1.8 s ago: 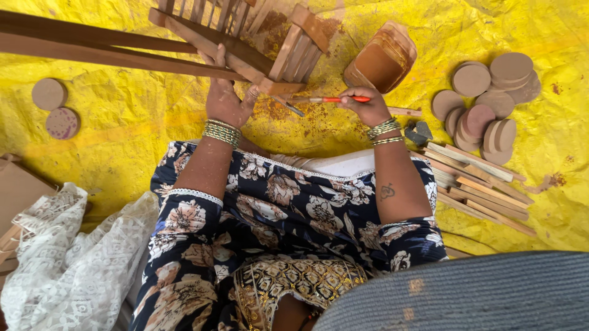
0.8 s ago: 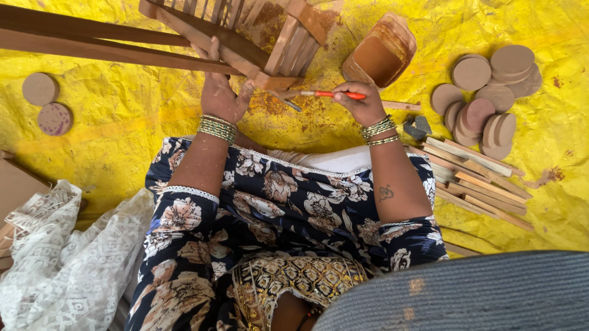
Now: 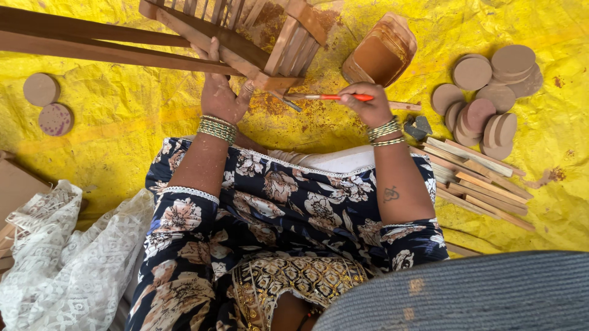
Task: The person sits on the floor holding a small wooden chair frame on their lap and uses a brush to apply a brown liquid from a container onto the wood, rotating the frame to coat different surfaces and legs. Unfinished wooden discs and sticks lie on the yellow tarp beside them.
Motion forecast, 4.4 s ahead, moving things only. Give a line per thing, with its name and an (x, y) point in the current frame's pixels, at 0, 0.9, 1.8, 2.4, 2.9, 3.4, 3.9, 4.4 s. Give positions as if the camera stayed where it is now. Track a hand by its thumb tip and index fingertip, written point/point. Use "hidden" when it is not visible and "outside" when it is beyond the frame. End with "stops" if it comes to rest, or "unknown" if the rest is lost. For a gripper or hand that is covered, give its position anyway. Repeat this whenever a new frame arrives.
small wooden chair frame: (226, 40) (227, 40) (227, 40) (225, 41) (225, 44) (229, 46) (216, 46) (226, 32)
orange-handled paintbrush: (329, 97) (333, 95) (331, 93) (324, 100) (328, 96) (325, 95) (334, 88) (339, 79)
left hand: (257, 81)/(210, 40) (258, 81)/(210, 40) (258, 81)/(209, 39) (257, 80)/(209, 38) (259, 80)/(211, 39) (249, 70)/(190, 58) (213, 74)/(172, 46) (263, 80)/(185, 30)
right hand: (343, 96)/(341, 94) (348, 93)/(346, 91) (345, 94)/(342, 91) (338, 98)/(336, 97) (341, 96)/(340, 94) (337, 94)/(335, 93) (342, 91)/(343, 86) (345, 79)/(348, 76)

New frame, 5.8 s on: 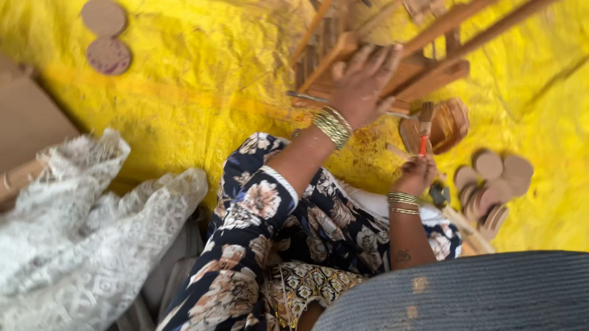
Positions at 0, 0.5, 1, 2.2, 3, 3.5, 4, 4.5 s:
small wooden chair frame: (400, 69) (414, 64) (417, 65) (401, 69) (394, 71) stops
orange-handled paintbrush: (423, 142) (348, 146) (324, 126) (361, 142) (372, 144) (334, 143) (391, 145) (355, 142)
left hand: (401, 99)/(402, 37) (384, 78)/(406, 35) (384, 69)/(392, 65) (362, 49)/(362, 40) (358, 58)/(326, 13) (353, 62)/(328, 16) (357, 56)/(338, 30) (359, 58)/(345, 40)
right hand: (425, 155)/(426, 153) (346, 155)/(347, 145) (330, 145)/(326, 130) (366, 143)/(363, 133) (370, 153)/(382, 146) (336, 156)/(338, 138) (382, 153)/(388, 145) (362, 166)/(362, 150)

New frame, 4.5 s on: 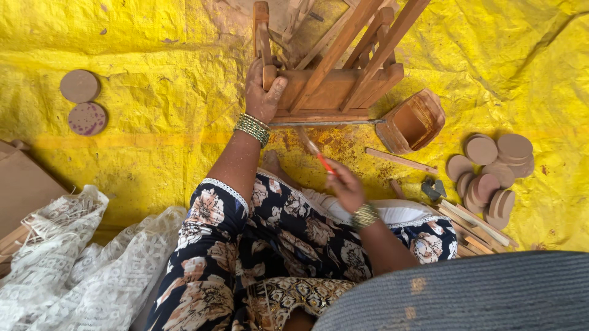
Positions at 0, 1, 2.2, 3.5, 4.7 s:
orange-handled paintbrush: (318, 154) (348, 144) (382, 139) (365, 134) (357, 140)
right hand: (329, 177)/(327, 161) (343, 149)/(347, 140) (383, 144)/(382, 138) (370, 148)/(373, 140) (357, 151)/(360, 145)

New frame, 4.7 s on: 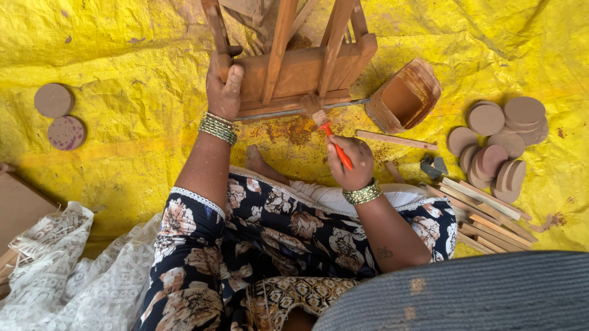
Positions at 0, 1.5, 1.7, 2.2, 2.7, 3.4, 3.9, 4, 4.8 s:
orange-handled paintbrush: (329, 131) (342, 129) (367, 121) (363, 131) (429, 110) (431, 118) (431, 120) (432, 120) (397, 128)
right hand: (329, 143)/(332, 137) (348, 136)/(348, 133) (367, 123)/(368, 122) (363, 135)/(364, 135) (432, 111)/(432, 110) (448, 114)/(446, 114) (447, 113)/(444, 115) (447, 114)/(444, 114) (403, 137)/(403, 138)

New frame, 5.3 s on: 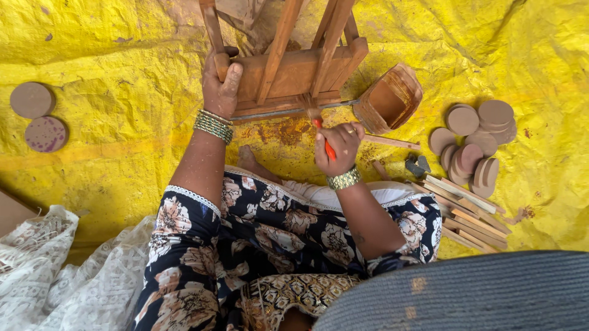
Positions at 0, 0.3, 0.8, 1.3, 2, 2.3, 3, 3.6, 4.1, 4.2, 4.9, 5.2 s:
orange-handled paintbrush: (318, 126) (321, 126) (332, 127) (325, 128) (319, 129) (346, 121) (348, 120) (333, 125) (346, 122) (333, 127) (297, 138) (282, 143)
left hand: (240, 64)/(232, 50) (239, 65)/(232, 50) (240, 67)/(235, 52) (239, 66)/(233, 52) (239, 67)/(233, 52) (240, 65)/(233, 51) (238, 66)/(233, 52) (239, 66)/(233, 51) (239, 67)/(233, 53) (239, 66)/(233, 53) (240, 71)/(233, 49) (231, 73)/(236, 49)
right hand: (318, 133)/(319, 135) (319, 134)/(320, 134) (330, 132)/(330, 135) (325, 134)/(325, 134) (319, 136)/(319, 135) (347, 123)/(346, 123) (347, 120)/(346, 124) (334, 130)/(335, 132) (345, 123)/(344, 123) (330, 131)/(330, 130) (299, 158)/(297, 152) (285, 164)/(280, 156)

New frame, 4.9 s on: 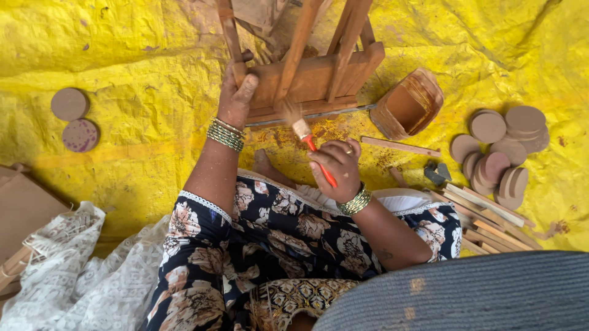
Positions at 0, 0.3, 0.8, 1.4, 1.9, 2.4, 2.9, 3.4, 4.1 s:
orange-handled paintbrush: (309, 143) (294, 148) (284, 147) (279, 149) (280, 150) (288, 146) (333, 132) (360, 123) (383, 116)
left hand: (255, 78)/(250, 56) (246, 80)/(253, 56) (241, 79)/(248, 59) (244, 77)/(249, 59) (241, 76)/(254, 56) (241, 76)/(254, 58) (244, 76)/(253, 58) stops
right hand: (311, 163)/(309, 157) (297, 169)/(292, 161) (280, 171)/(278, 168) (271, 170)/(276, 170) (280, 168)/(279, 150) (290, 164)/(283, 156) (332, 143)/(324, 139) (361, 134)/(352, 129) (382, 126)/(375, 121)

